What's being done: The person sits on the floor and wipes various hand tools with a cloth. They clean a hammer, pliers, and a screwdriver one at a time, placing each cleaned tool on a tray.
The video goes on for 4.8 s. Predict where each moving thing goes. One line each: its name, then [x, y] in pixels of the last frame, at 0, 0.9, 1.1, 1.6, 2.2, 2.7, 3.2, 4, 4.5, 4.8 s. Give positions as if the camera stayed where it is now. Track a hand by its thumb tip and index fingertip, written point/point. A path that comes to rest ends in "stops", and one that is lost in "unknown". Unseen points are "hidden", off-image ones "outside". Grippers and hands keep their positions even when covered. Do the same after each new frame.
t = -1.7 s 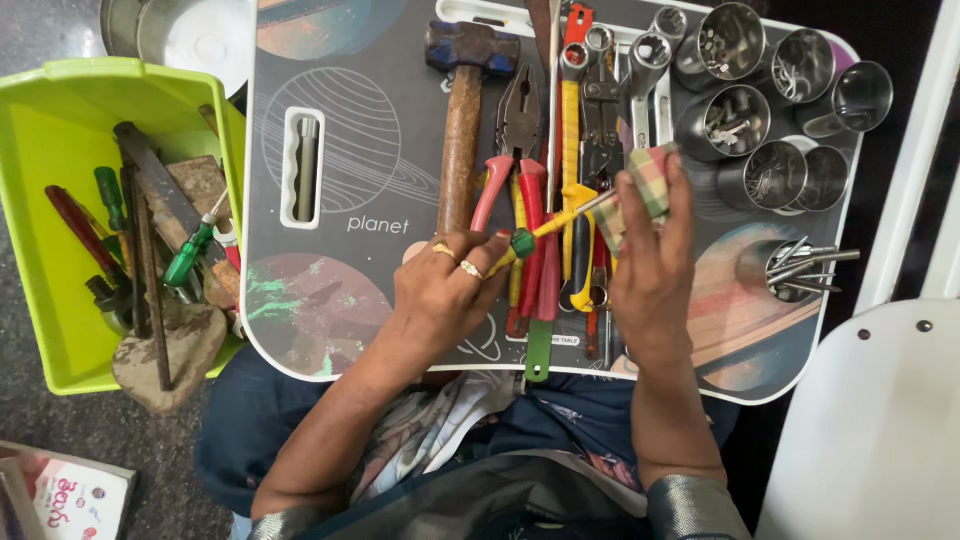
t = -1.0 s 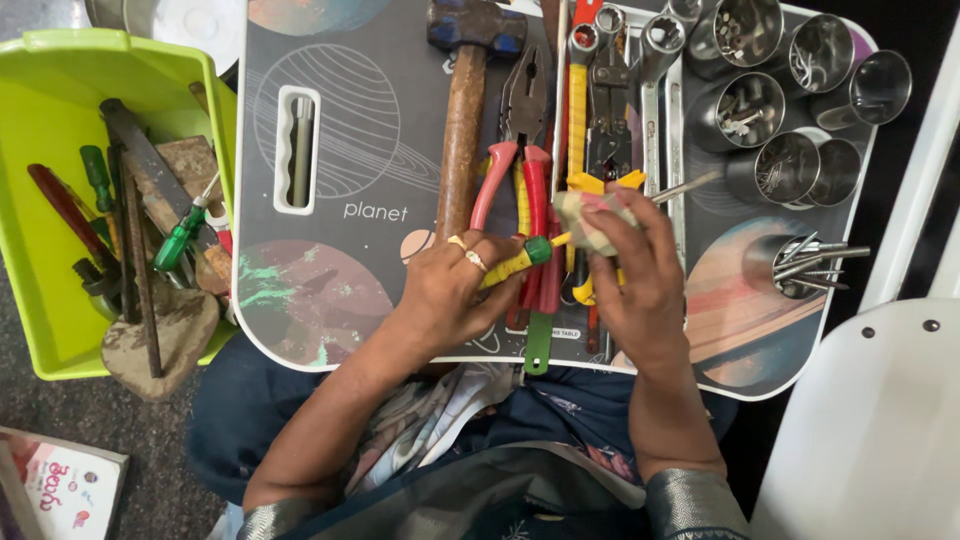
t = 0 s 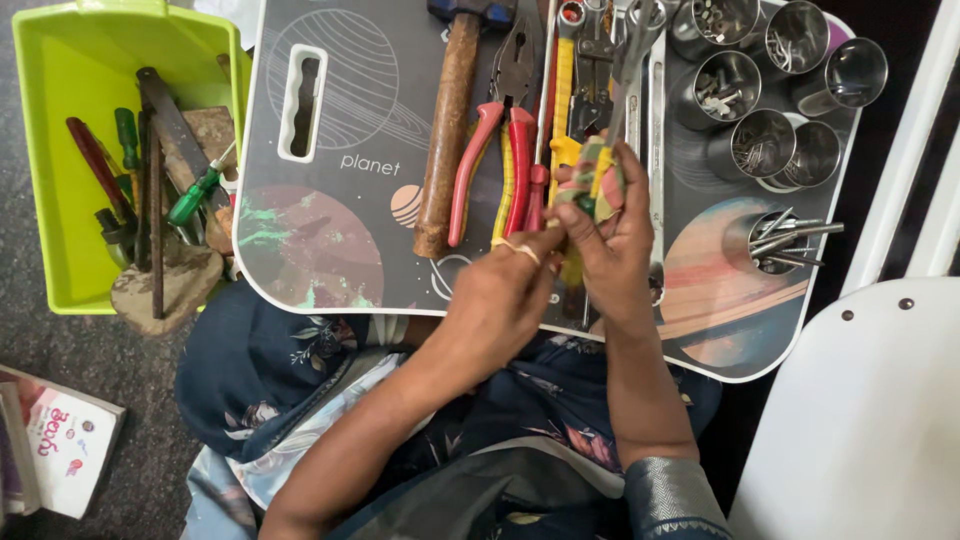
long screwdriver with yellow and green handle: [597, 172] [515, 161] [538, 135] [518, 147] [606, 192] [597, 213] [584, 225] [598, 231] [593, 240] [578, 219]
pink and green checked cloth: [590, 183] [575, 253] [596, 217] [608, 224] [625, 227] [628, 211] [620, 219] [658, 202] [652, 210] [605, 218]
left hand: [551, 267]/[559, 225] [476, 116]/[505, 95] [568, 216]/[559, 141] [539, 217]/[544, 165] [551, 235]/[556, 172] [550, 269]/[549, 240] [542, 270]/[557, 262] [575, 306]/[561, 248] [546, 283]/[554, 282] [532, 268]/[555, 272]
right hand: [563, 207]/[609, 141] [582, 244]/[555, 206] [567, 226]/[586, 186] [607, 231]/[608, 202] [595, 218]/[598, 194] [669, 191]/[638, 152] [622, 212]/[617, 166] [671, 193]/[690, 147] [659, 206]/[670, 162] [605, 218]/[610, 177]

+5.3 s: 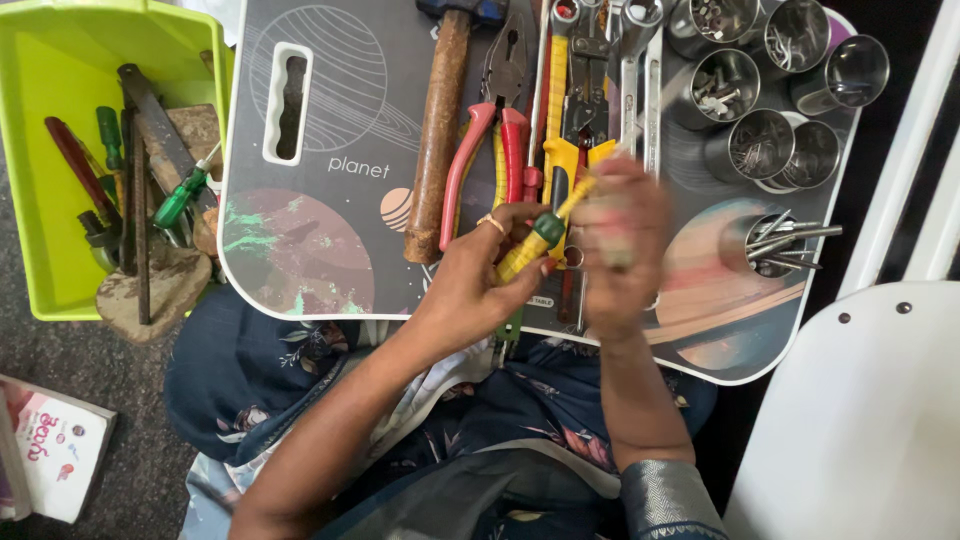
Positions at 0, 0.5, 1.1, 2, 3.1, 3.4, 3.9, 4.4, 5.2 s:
long screwdriver with yellow and green handle: [579, 193] [585, 205] [527, 172] [528, 171] [525, 152] [524, 147] [541, 139] [545, 154] [560, 128]
pink and green checked cloth: [607, 225] [711, 188] [528, 180] [574, 148] [540, 168] [508, 170] [538, 168] [615, 137] [543, 158]
left hand: [542, 265]/[541, 209] [514, 272]/[537, 207] [465, 249]/[480, 181] [452, 231]/[466, 186] [475, 233]/[462, 184] [483, 237]/[474, 186] [495, 260]/[493, 216] [445, 227]/[444, 198] [472, 250]/[477, 203]
right hand: [583, 219]/[627, 165] [684, 165]/[733, 144] [522, 179]/[505, 160] [551, 155]/[539, 150] [548, 162]/[573, 120] [515, 167]/[524, 141] [547, 132]/[547, 131] [669, 86]/[650, 81] [513, 174]/[535, 131]

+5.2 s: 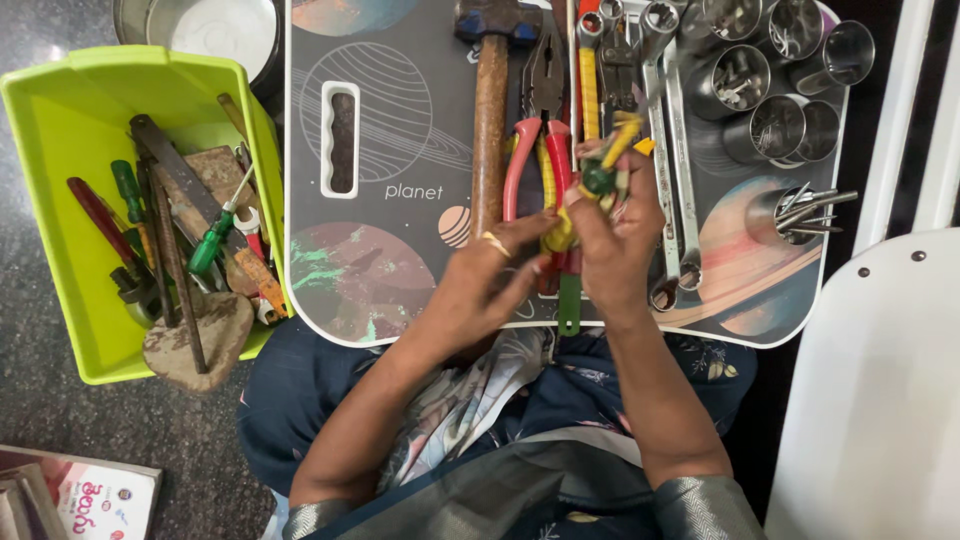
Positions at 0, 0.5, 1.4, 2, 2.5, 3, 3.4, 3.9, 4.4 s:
long screwdriver with yellow and green handle: [619, 144] [446, 193] [467, 201] [510, 163] [533, 181] [525, 179] [537, 184] [550, 196] [547, 189]
pink and green checked cloth: [603, 172] [495, 224] [538, 257] [538, 240] [554, 169] [566, 207] [568, 215] [573, 220] [576, 212]
left hand: [541, 264]/[546, 220] [461, 199]/[476, 192] [467, 216]/[489, 183] [514, 248]/[506, 176] [509, 248]/[513, 191] [502, 237]/[511, 190] [509, 243]/[518, 205] [507, 240]/[549, 235] [526, 247]/[536, 258]
right hand: [574, 189]/[595, 149] [506, 237]/[515, 183] [505, 282]/[503, 262] [521, 249]/[525, 238] [546, 172]/[569, 160] [565, 179]/[552, 165] [559, 182]/[546, 176] [571, 183]/[556, 172] [552, 189]/[548, 179]

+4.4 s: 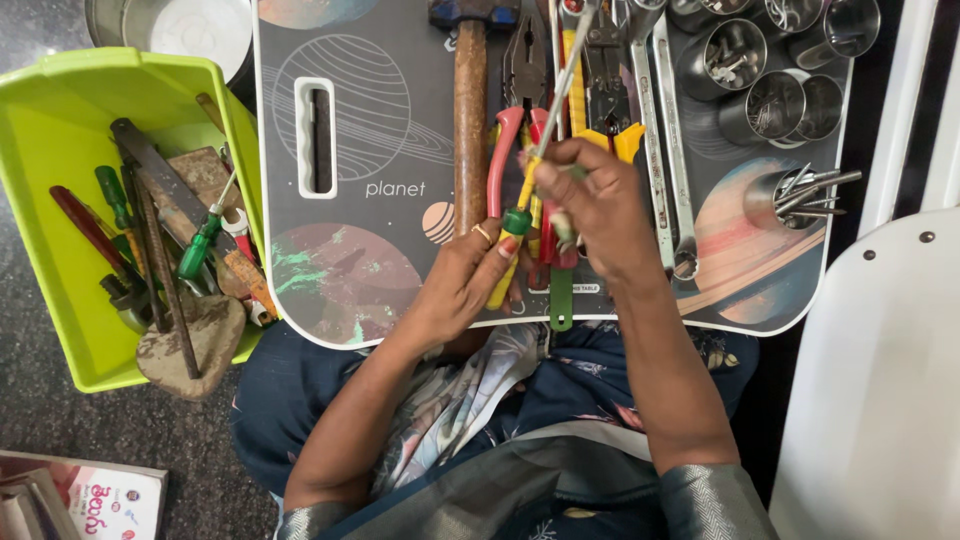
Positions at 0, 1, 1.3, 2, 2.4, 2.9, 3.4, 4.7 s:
long screwdriver with yellow and green handle: [530, 180] [499, 156] [506, 164] [537, 188] [502, 165] [462, 156] [474, 168] [505, 187]
pink and green checked cloth: [559, 202] [549, 150] [498, 219] [569, 171] [545, 198] [474, 251] [497, 249] [552, 245]
left hand: [508, 241]/[521, 251] [483, 230]/[486, 182] [488, 236]/[487, 176] [504, 246]/[532, 222] [490, 231]/[496, 194] [469, 217]/[476, 180] [473, 227]/[486, 181] [511, 238]/[531, 201]
right hand: [534, 179]/[530, 169] [535, 181]/[563, 133] [487, 244]/[500, 213] [577, 159]/[593, 134] [543, 204]/[551, 165] [480, 280]/[485, 256] [480, 270]/[507, 219] [518, 275]/[547, 221]

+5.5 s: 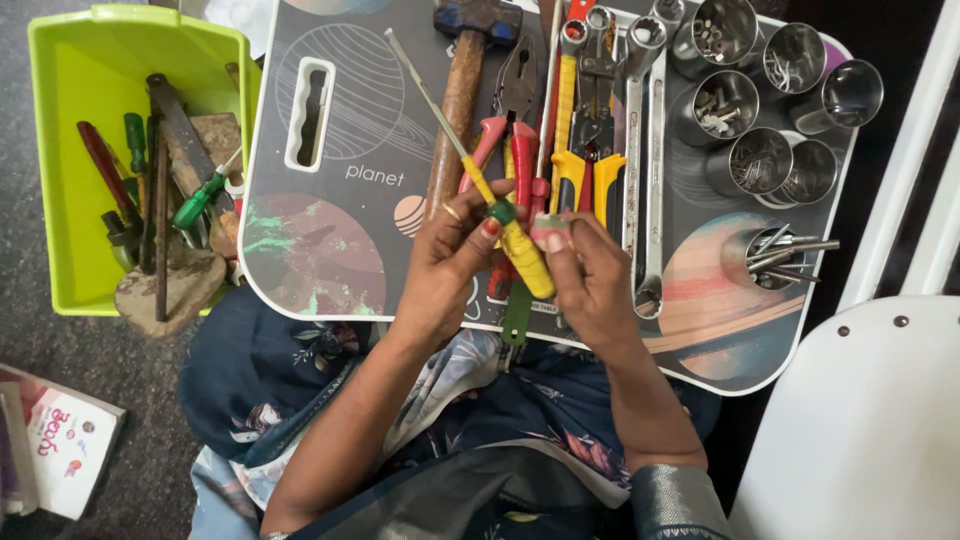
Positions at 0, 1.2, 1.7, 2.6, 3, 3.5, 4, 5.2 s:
long screwdriver with yellow and green handle: [475, 174] [613, 224] [601, 252] [529, 191] [437, 106] [444, 116] [452, 128] [451, 132]
pink and green checked cloth: [552, 234] [599, 272] [615, 262] [563, 215] [440, 169] hidden hidden [456, 89]
left hand: [495, 224]/[506, 185] [575, 289]/[562, 209] [578, 317]/[570, 259] [500, 263]/[503, 222] [415, 168]/[418, 129] [412, 175]/[427, 142] [423, 181]/[434, 151] [421, 179]/[444, 172]
right hand: [555, 236]/[546, 231] [615, 224]/[596, 216] [622, 215]/[613, 206] [602, 183]/[601, 152] [455, 185]/[431, 159] [448, 95]/[437, 78] unknown

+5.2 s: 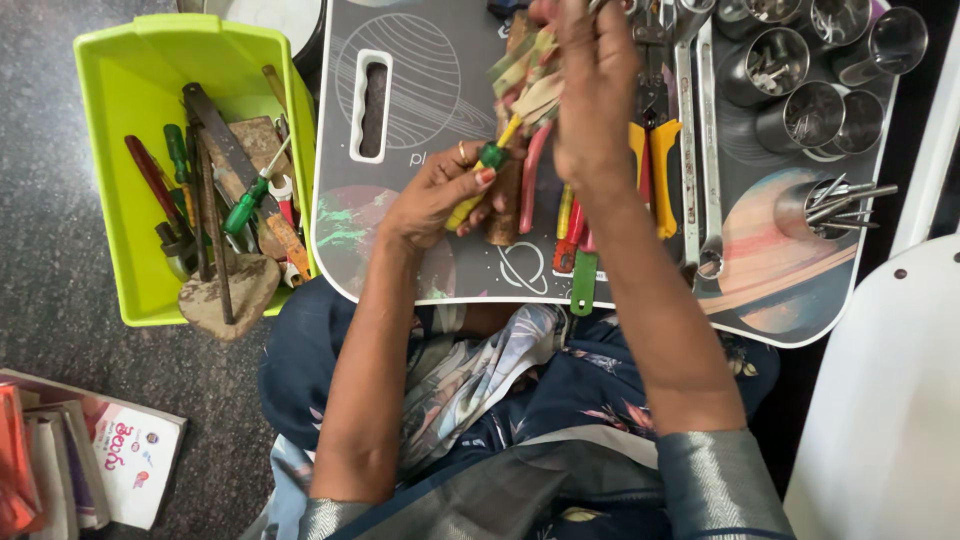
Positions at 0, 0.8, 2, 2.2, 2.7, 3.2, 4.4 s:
long screwdriver with yellow and green handle: [514, 123] [512, 119] [500, 102] [515, 112] [503, 119] [522, 110] [535, 129]
pink and green checked cloth: [531, 78] [506, 123] [522, 137] [551, 116] [524, 147] [554, 121] [563, 129]
left hand: [488, 174]/[506, 164] [492, 202]/[516, 184] [479, 198]/[496, 158] [477, 195]/[505, 180] [478, 206]/[494, 183] [475, 189]/[499, 170] [482, 179]/[491, 179]
right hand: [567, 10]/[545, 15] [511, 71]/[523, 101] [484, 129]/[507, 114] [522, 87]/[530, 85] [493, 139]/[507, 131] [552, 92]/[554, 75] [574, 78]/[559, 82]

